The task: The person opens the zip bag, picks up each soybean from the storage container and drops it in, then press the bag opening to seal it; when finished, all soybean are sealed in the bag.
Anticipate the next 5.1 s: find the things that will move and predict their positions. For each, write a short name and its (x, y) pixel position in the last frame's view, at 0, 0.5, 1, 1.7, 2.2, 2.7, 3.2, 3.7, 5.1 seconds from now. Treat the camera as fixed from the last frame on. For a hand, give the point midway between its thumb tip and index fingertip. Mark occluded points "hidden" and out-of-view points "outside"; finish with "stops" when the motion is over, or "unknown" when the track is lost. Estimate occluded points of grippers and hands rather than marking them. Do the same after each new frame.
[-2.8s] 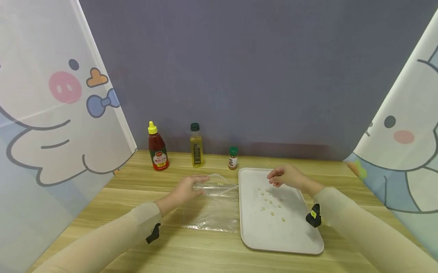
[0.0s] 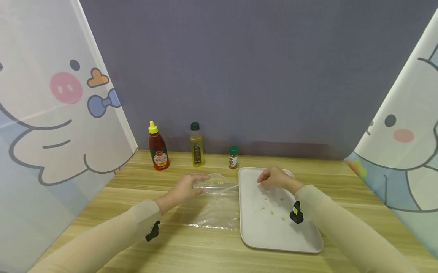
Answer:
soybean: (259, 188) (259, 188) (257, 180) (238, 175) (223, 173) hidden hidden hidden hidden
right hand: (261, 187) (260, 192) (259, 184) (238, 175) (222, 178) (221, 176) (247, 174) (265, 185) (259, 176)

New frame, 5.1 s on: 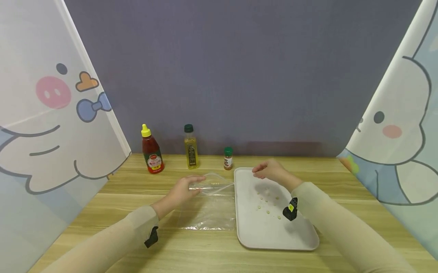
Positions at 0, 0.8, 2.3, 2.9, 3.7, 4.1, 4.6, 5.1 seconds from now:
soybean: (253, 174) (219, 174) hidden hidden hidden hidden hidden hidden
soybean: hidden hidden (266, 190) (267, 189) (260, 178) (243, 173) (223, 174) (214, 175)
right hand: (254, 176) (216, 176) (264, 185) (269, 193) (261, 180) (244, 176) (222, 176) (213, 178)

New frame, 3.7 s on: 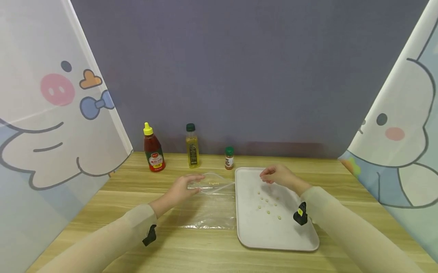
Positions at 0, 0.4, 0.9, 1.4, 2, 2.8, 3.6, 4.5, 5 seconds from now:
soybean: (261, 178) (244, 172) (224, 173) (215, 174) hidden hidden hidden hidden hidden
soybean: (259, 193) (259, 193) hidden hidden hidden (258, 191) (257, 188) (231, 172) (214, 176)
right hand: (262, 180) (245, 176) (223, 175) (214, 177) (240, 176) (258, 195) (259, 191) (230, 174) (212, 178)

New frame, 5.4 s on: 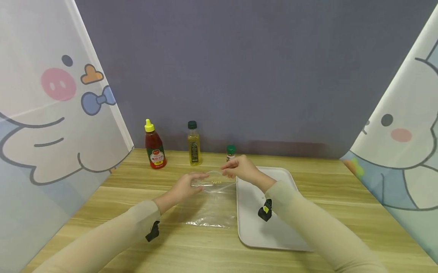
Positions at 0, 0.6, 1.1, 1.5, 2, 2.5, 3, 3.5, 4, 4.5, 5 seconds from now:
soybean: hidden hidden hidden (270, 195) (270, 195) (270, 194) (260, 178) (242, 170) (222, 172) hidden hidden
right hand: (221, 173) (249, 174) (264, 183) (273, 192) (272, 197) (271, 196) (262, 181) (242, 172) (220, 175) (218, 175) (242, 174)

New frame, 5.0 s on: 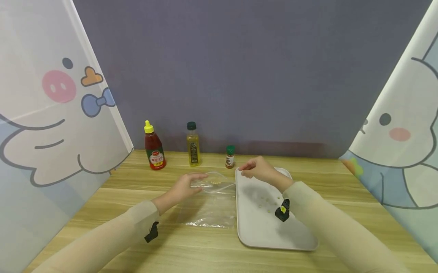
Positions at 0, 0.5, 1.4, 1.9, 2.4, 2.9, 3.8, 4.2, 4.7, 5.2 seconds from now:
soybean: (277, 197) (277, 197) (279, 197) (278, 197) (272, 182) (253, 170) (215, 174) hidden hidden hidden
right hand: (241, 174) (268, 185) (282, 204) (280, 201) (274, 185) (254, 173) (213, 175) (229, 171) (254, 179) (268, 198)

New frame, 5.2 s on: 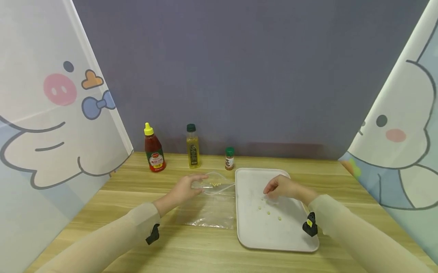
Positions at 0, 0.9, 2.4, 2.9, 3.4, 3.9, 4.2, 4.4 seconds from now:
soybean: (267, 202) (266, 202) (221, 172) (212, 173) hidden hidden hidden hidden
right hand: (268, 199) (268, 207) (220, 174) (210, 176) (216, 176) (247, 174) (261, 181) (267, 187)

